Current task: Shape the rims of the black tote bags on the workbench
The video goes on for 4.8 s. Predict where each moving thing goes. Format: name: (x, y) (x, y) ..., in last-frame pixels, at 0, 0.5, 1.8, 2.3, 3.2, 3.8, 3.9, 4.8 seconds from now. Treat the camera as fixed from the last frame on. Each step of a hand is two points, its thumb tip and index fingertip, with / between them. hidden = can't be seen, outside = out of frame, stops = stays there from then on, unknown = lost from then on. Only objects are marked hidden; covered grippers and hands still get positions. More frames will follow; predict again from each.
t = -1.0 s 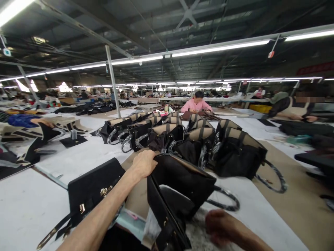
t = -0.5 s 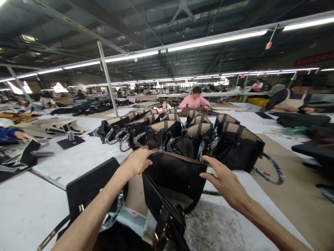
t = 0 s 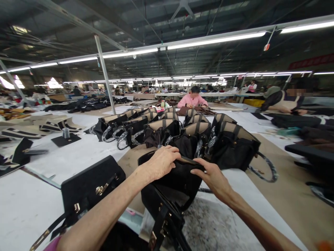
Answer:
black open-bottomed tote bag: (170, 194) (169, 191) (168, 192) (170, 190) (173, 193) (172, 194) (172, 194) (194, 197)
left hand: (174, 165)/(179, 162) (173, 159)/(171, 161) (171, 156)/(170, 159) (160, 166)/(161, 150) (166, 161)/(164, 165) (165, 159)/(162, 165) (165, 159)/(163, 165) (166, 178)/(165, 156)
right hand: (193, 169)/(191, 163) (193, 165)/(191, 160) (187, 159)/(188, 161) (190, 158)/(193, 162) (194, 161)/(196, 164) (176, 157)/(180, 162) (174, 158)/(179, 162) (183, 156)/(189, 161)

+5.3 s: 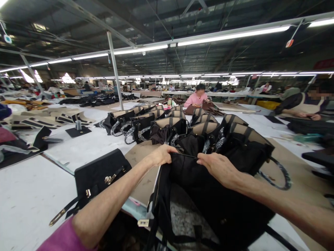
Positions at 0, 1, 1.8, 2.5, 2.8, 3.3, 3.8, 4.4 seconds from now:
black open-bottomed tote bag: (204, 199) (209, 200) (197, 196) (196, 192) (196, 192) (196, 194) (196, 195) (198, 192)
left hand: (170, 163)/(179, 159) (183, 153)/(184, 158) (173, 179)/(172, 168) (165, 164)/(170, 164) (165, 164)/(169, 164) (167, 166)/(168, 164) (166, 174)/(166, 164) (161, 168)/(164, 164)
right hand: (199, 160)/(203, 165) (188, 155)/(191, 157) (196, 150)/(201, 157) (193, 154)/(186, 147) (186, 150)/(184, 153) (184, 150)/(185, 155) (178, 156)/(172, 154) (186, 154)/(182, 152)

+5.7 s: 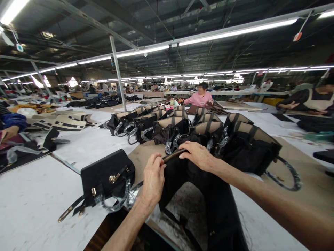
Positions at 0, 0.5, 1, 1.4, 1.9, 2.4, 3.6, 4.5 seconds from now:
left hand: (162, 165)/(164, 167) (163, 167)/(162, 161) (163, 166)/(163, 157) (166, 163)/(166, 159) (165, 163)/(167, 161) (173, 157)/(173, 158) (178, 158)/(177, 162) (182, 157)/(179, 160)
right hand: (181, 155)/(179, 150) (176, 158)/(178, 161) (178, 157)/(181, 161) (178, 155)/(181, 158) (177, 155)/(180, 157) (177, 154)/(179, 155) (195, 151)/(191, 152) (191, 152)/(195, 157)

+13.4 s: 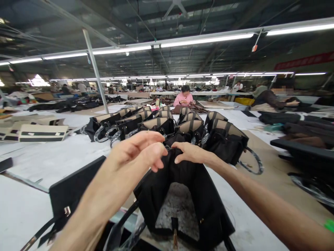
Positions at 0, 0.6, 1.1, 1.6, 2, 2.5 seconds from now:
left hand: (159, 143)/(160, 142) (174, 153)/(172, 157) (172, 156)/(174, 155) (172, 157)/(171, 159) (171, 152)/(166, 158) (170, 154)/(166, 160)
right hand: (176, 161)/(171, 150) (179, 151)/(180, 156) (178, 152)/(183, 157) (175, 154)/(174, 155) (174, 150)/(179, 156) (185, 144)/(183, 147)

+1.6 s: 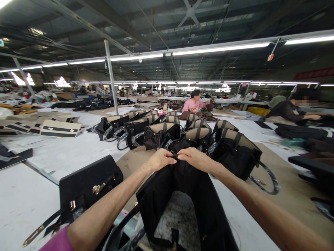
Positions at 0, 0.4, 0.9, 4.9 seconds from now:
black open-bottomed tote bag: (181, 201) (181, 201) (182, 204) (172, 165)
left hand: (176, 164)/(175, 166) (175, 158)/(170, 163) (174, 160)/(169, 166) outside
right hand: (179, 160)/(178, 161) (178, 156)/(183, 163) (190, 151)/(188, 154) unknown

